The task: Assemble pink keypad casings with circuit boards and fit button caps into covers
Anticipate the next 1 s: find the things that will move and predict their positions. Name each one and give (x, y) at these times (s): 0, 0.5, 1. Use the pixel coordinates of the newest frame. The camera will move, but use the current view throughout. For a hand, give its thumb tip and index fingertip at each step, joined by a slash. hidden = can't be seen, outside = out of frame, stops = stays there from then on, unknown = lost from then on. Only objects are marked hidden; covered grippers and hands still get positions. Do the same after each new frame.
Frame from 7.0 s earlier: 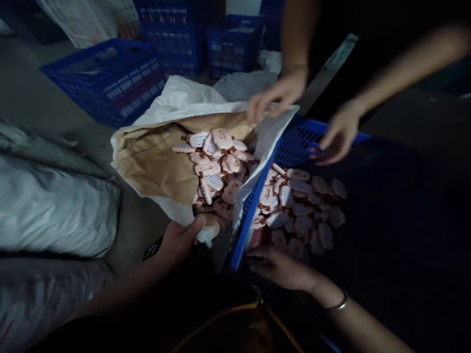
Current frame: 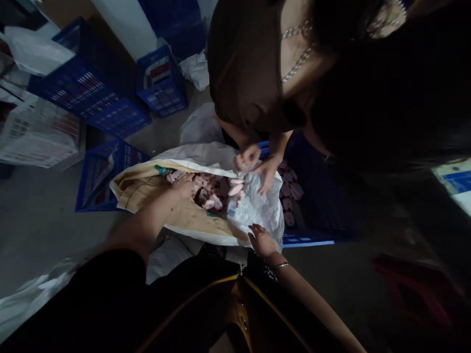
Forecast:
white woven sack with brown lining: (202, 196) (203, 195) (199, 184)
left hand: (195, 191)/(199, 186) (190, 179)/(195, 170) (194, 151)/(193, 137)
right hand: (251, 234)/(248, 227) (251, 241)/(249, 234) (229, 169)/(229, 157)

